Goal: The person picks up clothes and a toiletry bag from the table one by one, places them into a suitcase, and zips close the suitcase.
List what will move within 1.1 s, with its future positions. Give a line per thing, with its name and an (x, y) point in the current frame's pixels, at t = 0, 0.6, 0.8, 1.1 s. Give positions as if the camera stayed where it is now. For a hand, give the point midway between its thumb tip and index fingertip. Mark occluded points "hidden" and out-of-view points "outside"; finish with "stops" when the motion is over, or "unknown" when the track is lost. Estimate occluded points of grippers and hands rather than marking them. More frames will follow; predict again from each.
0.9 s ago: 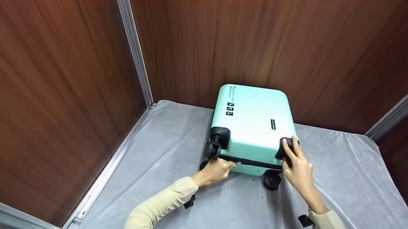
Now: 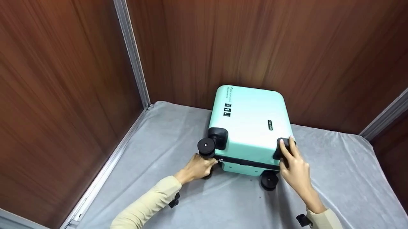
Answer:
metal suitcase zipper pull: (220, 161) (208, 159) (204, 152) hidden
left hand: (218, 162) (209, 158) (204, 154) unknown

